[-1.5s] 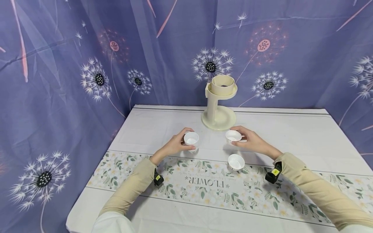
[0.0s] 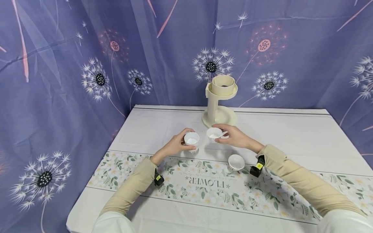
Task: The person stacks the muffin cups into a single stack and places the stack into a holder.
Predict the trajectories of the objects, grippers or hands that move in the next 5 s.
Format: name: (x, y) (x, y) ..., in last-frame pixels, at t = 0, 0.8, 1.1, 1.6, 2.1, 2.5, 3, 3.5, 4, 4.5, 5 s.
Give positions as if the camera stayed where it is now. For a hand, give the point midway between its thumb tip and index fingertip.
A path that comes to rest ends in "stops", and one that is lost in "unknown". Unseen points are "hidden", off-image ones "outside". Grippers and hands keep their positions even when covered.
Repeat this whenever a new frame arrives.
white muffin cup: (214, 135) (205, 131) (201, 132) (196, 134) (192, 136) (191, 138) (191, 139) hidden hidden hidden hidden
right hand: (216, 133) (207, 130) (203, 131) (197, 133) (193, 134) (193, 137) (195, 137) (204, 137) (212, 141) (218, 143) (225, 149)

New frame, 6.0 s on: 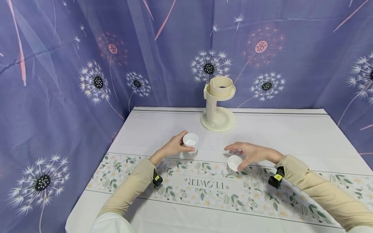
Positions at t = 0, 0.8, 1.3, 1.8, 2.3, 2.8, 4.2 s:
white muffin cup: (235, 164) (234, 162) (229, 157) (224, 153) (218, 150) (212, 146) (198, 134)
right hand: (233, 159) (235, 164) (229, 158) (224, 152) (218, 149) (212, 145) (200, 133)

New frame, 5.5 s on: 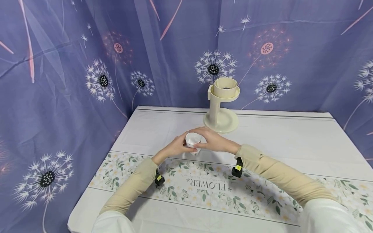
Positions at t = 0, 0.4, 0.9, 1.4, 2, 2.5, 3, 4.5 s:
stack of white muffin cups: (194, 146) (193, 144) (193, 143) (193, 143) (196, 141) (199, 140) (203, 138) (215, 132)
left hand: (198, 141) (198, 142) (198, 142) (197, 143) (200, 140) (203, 138) (205, 136) (216, 130)
right hand: (192, 139) (193, 139) (196, 138) (197, 141) (201, 139) (205, 138) (209, 136) (224, 126)

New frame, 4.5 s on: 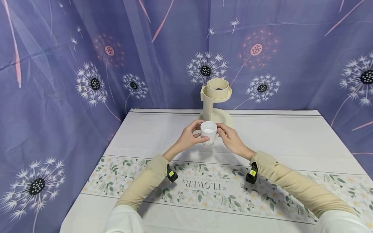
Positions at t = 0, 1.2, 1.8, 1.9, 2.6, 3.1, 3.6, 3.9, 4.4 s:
stack of white muffin cups: (209, 133) (212, 124) (214, 120) (215, 119) (215, 117) (215, 114) (216, 111) (216, 107) (217, 104)
left hand: (209, 130) (212, 120) (214, 117) (214, 116) (215, 115) (214, 112) (215, 110) (215, 107) (216, 104)
right hand: (217, 126) (220, 118) (221, 116) (222, 114) (222, 113) (223, 109) (224, 106) (225, 103) (224, 102)

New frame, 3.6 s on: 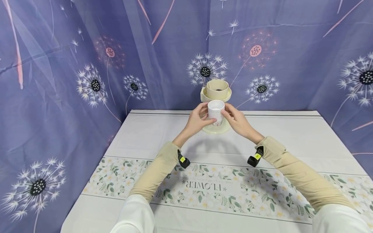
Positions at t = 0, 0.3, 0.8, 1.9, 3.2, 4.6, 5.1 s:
stack of white muffin cups: (216, 111) (216, 108) (217, 105) (218, 100) (219, 88) (221, 76) (220, 77)
left hand: (215, 111) (215, 108) (216, 104) (216, 99) (217, 89) (218, 77) (218, 79)
right hand: (224, 107) (225, 103) (224, 102) (225, 97) (226, 85) (227, 75) (226, 76)

